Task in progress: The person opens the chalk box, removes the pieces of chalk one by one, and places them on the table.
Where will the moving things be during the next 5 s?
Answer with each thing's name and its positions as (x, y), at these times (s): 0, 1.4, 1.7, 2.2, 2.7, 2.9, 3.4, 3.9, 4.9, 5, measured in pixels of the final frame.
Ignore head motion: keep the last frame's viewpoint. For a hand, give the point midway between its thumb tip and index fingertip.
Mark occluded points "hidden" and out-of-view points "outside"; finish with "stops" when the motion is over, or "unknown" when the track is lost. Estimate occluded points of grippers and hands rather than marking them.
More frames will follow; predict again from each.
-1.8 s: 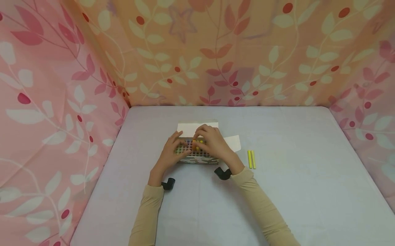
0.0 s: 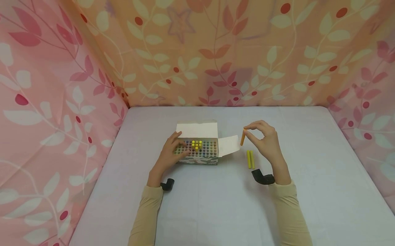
orange chalk stick: (243, 138) (256, 158) stops
right hand: (244, 131) (257, 149) (256, 151) (255, 151) (256, 151) (256, 148) (255, 139) (247, 132) (207, 140) (204, 141)

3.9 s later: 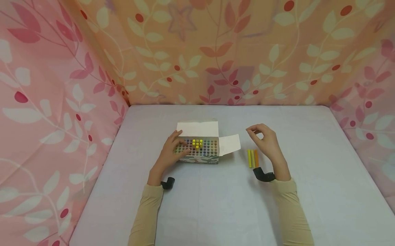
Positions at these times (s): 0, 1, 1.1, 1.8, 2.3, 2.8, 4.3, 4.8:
pale yellow chalk stick: hidden hidden hidden (197, 141) (197, 141) (197, 140) (203, 138) (217, 133)
right hand: (248, 131) (208, 139) (205, 140) (193, 145) (193, 145) (194, 144) (206, 130) (221, 128)

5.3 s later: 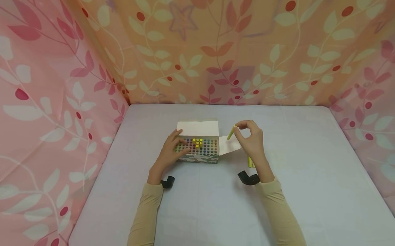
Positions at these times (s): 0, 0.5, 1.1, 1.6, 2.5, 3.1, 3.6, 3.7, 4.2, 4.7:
pale yellow chalk stick: (231, 133) (246, 135) (260, 144) (261, 156) (260, 159) stops
right hand: (236, 127) (252, 129) (263, 137) (264, 146) (261, 151) (262, 149) (263, 139) (262, 137) (250, 131) (230, 130)

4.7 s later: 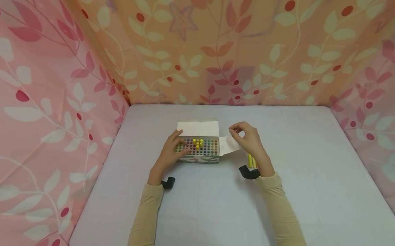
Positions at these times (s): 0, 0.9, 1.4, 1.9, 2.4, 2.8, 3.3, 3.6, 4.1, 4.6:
yellow chalk stick: (194, 141) (194, 141) (194, 141) (195, 140) (194, 141) (195, 141) (195, 140) (197, 138) (206, 132) (218, 131)
right hand: (230, 130) (201, 139) (194, 141) (193, 142) (194, 141) (193, 141) (195, 136) (196, 134) (208, 127) (220, 125)

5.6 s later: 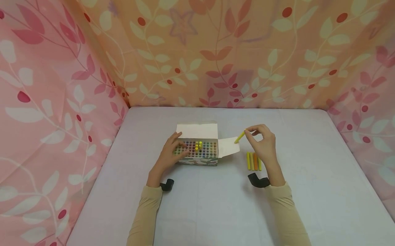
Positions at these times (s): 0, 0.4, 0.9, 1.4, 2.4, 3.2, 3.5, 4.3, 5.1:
yellow chalk stick: (240, 137) (253, 139) (262, 148) (264, 158) stops
right hand: (247, 131) (260, 132) (268, 140) (266, 151) (264, 153) (263, 154) (263, 154) (263, 154) (262, 139)

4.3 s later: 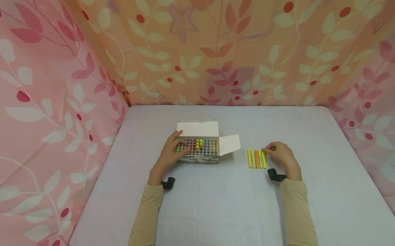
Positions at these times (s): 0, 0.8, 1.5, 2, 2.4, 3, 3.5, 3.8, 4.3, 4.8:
right hand: (264, 152) (263, 137) (243, 129) (223, 133) (208, 142) (196, 148) (196, 148) (196, 149) (196, 147) (197, 143)

